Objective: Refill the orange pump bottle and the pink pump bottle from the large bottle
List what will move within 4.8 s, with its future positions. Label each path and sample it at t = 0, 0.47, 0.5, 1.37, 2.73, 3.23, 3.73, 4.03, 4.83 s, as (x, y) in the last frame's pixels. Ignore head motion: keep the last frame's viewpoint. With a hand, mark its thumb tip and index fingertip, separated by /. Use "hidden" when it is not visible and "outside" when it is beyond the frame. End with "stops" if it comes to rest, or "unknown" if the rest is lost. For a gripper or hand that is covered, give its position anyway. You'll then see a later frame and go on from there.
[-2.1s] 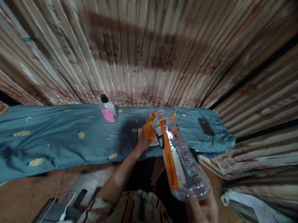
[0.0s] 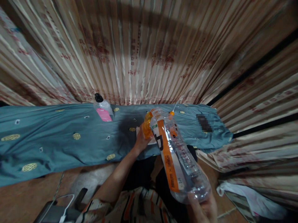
right hand: (190, 182)/(190, 164) (190, 183)/(190, 165) (190, 183)/(191, 165) (187, 187)/(191, 167) (187, 186)/(191, 165) (189, 185)/(190, 165) (187, 187)/(191, 165) (188, 186)/(192, 166) (187, 188)/(191, 167)

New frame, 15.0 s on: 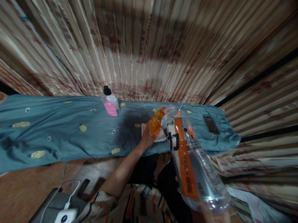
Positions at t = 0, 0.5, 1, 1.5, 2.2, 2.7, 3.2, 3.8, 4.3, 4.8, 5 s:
right hand: (199, 190)/(202, 175) (199, 190)/(201, 175) (198, 190)/(200, 176) (194, 185)/(195, 174) unknown

